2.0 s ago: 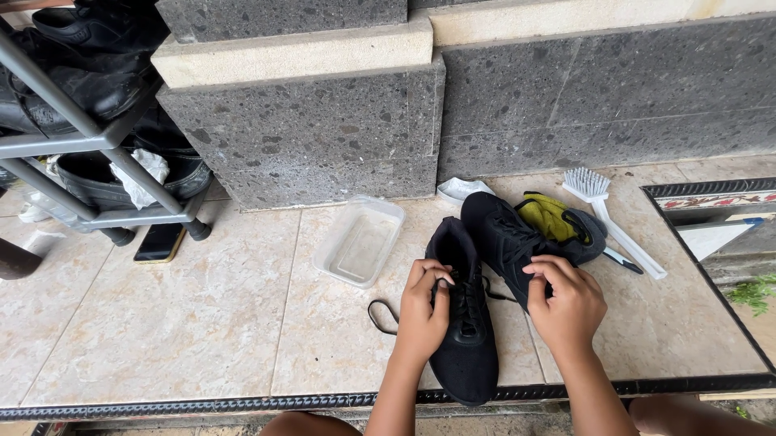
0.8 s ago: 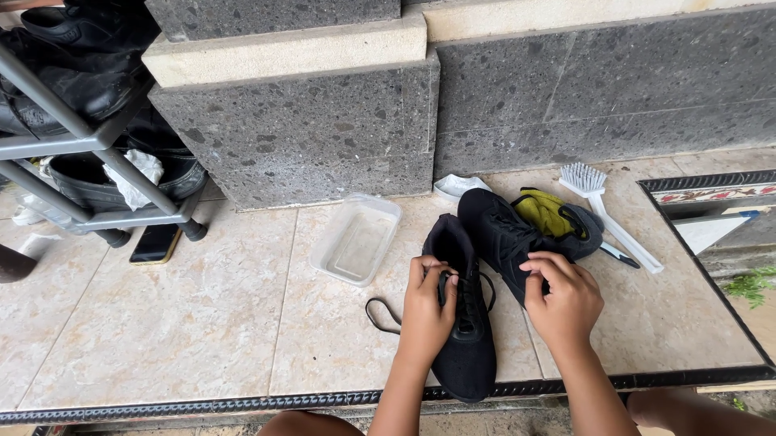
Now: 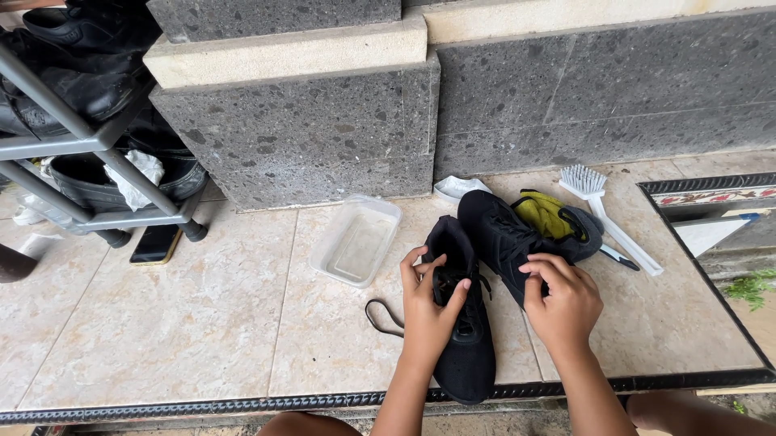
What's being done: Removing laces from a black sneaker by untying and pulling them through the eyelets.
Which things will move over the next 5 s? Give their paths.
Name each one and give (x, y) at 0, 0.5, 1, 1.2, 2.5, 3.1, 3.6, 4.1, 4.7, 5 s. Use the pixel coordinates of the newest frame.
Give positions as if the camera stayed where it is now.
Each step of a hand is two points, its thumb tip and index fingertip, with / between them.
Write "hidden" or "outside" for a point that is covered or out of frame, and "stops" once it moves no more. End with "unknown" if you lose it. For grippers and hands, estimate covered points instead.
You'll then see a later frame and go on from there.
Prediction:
left hand: (466, 282)/(447, 259) (446, 275)/(452, 267) (431, 275)/(441, 260) (444, 277)/(431, 253) (463, 280)/(463, 270) (461, 279)/(463, 267) (462, 276)/(464, 271) (461, 277)/(466, 269) (458, 270)/(465, 264) (454, 268)/(458, 265)
right hand: (542, 272)/(522, 273) (541, 272)/(523, 272) (541, 272)/(522, 272) (541, 271)/(522, 272) (539, 270)/(521, 271) outside unknown

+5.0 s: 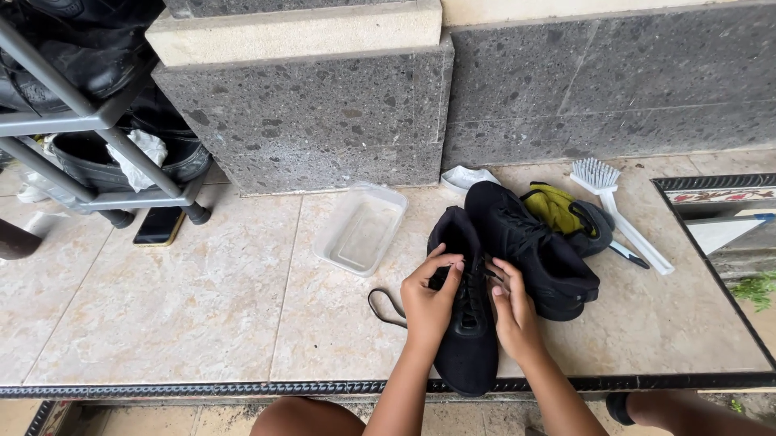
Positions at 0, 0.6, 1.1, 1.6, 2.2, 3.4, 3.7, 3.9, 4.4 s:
left hand: (458, 264)/(462, 260) (449, 264)/(447, 259) (443, 261)/(439, 257) (436, 260)/(430, 256) (397, 259)/(395, 253) (436, 283)/(440, 272) (435, 272)/(435, 273) (418, 265)/(417, 260) (381, 262)/(379, 258)
right hand: (496, 286)/(493, 259) (500, 281)/(488, 279) (494, 276)/(485, 279) (482, 275)/(477, 282) (487, 291)/(479, 275) (488, 275)/(479, 274) (471, 276)/(467, 267) (473, 275)/(470, 273) (476, 273)/(474, 253)

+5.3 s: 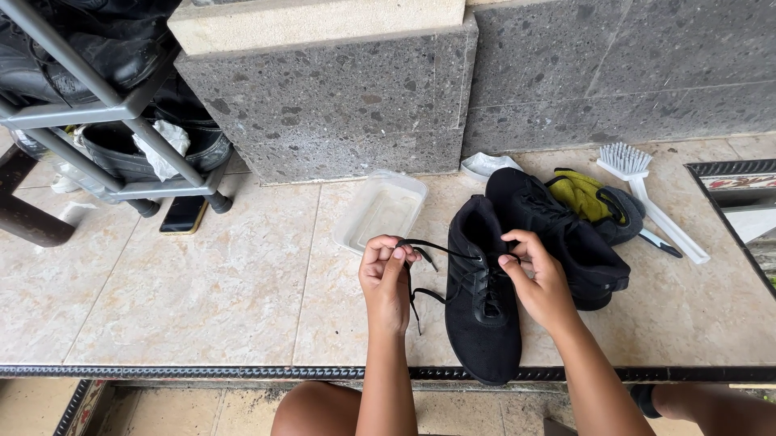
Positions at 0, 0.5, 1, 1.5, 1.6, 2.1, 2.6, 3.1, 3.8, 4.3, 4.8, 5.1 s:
left hand: (401, 250)/(394, 243) (407, 251)/(399, 244) (405, 250)/(401, 243) (403, 250)/(399, 238) (403, 250)/(399, 238) (403, 250)/(399, 238) (403, 250)/(400, 238) (403, 251)/(399, 239) (416, 251)/(417, 242) (422, 265)/(427, 258) (414, 267)/(418, 261) (414, 268)/(417, 260)
right hand: (506, 258)/(506, 244) (499, 255)/(494, 252) (510, 255)/(511, 225) (496, 260)/(490, 253) (501, 255)/(495, 250) (494, 259)/(487, 245) (505, 254)/(500, 252) (493, 261)/(488, 243) (508, 254)/(503, 245) (505, 251)/(498, 255) (491, 265)/(489, 256) (504, 261)/(500, 266)

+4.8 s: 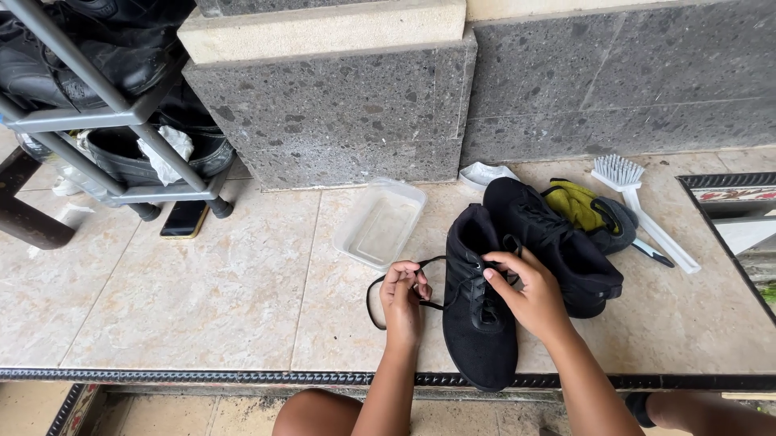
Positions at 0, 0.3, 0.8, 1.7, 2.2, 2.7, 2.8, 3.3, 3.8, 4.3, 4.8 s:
left hand: (414, 274)/(418, 267) (413, 274)/(416, 267) (413, 277)/(415, 268) (412, 265)/(422, 260) (398, 265)/(409, 262) (405, 266)/(414, 264) (405, 266)/(415, 264) (411, 265)/(420, 265) (417, 267)/(424, 265) (417, 267)/(424, 265) (431, 277)/(434, 268)
right hand: (489, 272)/(487, 264) (502, 269)/(498, 274) (493, 271)/(486, 258) (513, 259)/(505, 258) (497, 264)/(492, 262) (517, 258)/(508, 256) (501, 259)/(494, 243) (509, 258)/(500, 257) (494, 264)/(489, 258) (519, 257)/(509, 260) (499, 263)/(493, 261)

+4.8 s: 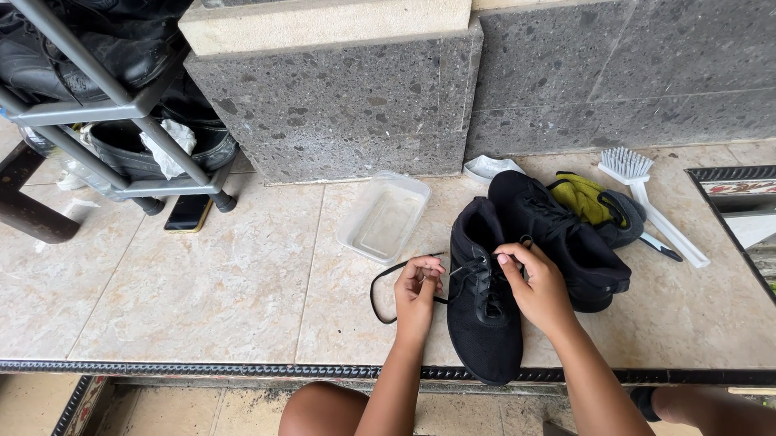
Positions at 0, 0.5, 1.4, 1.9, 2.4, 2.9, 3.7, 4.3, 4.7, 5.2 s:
left hand: (435, 271)/(438, 262) (436, 272)/(439, 263) (467, 279)/(468, 258) (464, 284)/(477, 256) (478, 299)/(485, 263) (476, 299)/(481, 258) (488, 299)/(482, 254) (474, 284)/(487, 250) (475, 263)/(483, 264) (452, 262)/(461, 264)
right hand: (504, 257)/(498, 255) (521, 252)/(511, 255) (511, 259)/(505, 262) (511, 260)/(506, 264) (516, 260)/(508, 264) (520, 260)/(511, 263) (529, 261)/(522, 256) (534, 269)/(516, 245) (502, 274)/(484, 260) (522, 270)/(509, 268)

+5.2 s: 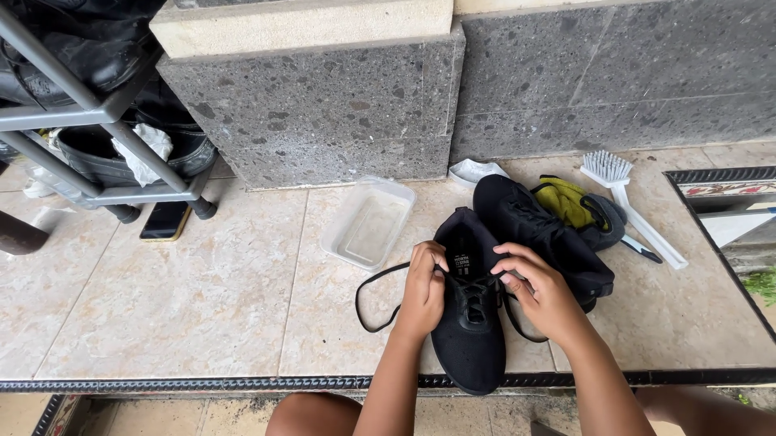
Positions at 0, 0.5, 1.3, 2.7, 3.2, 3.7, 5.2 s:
left hand: (436, 269)/(446, 272) (441, 260)/(452, 260) (449, 262)/(456, 262) stops
right hand: (507, 277)/(494, 275) (474, 268)/(464, 256) (480, 285)/(480, 292) (480, 267)/(469, 271) (474, 273)/(467, 265) (485, 265)/(476, 266) (473, 277)/(465, 271)

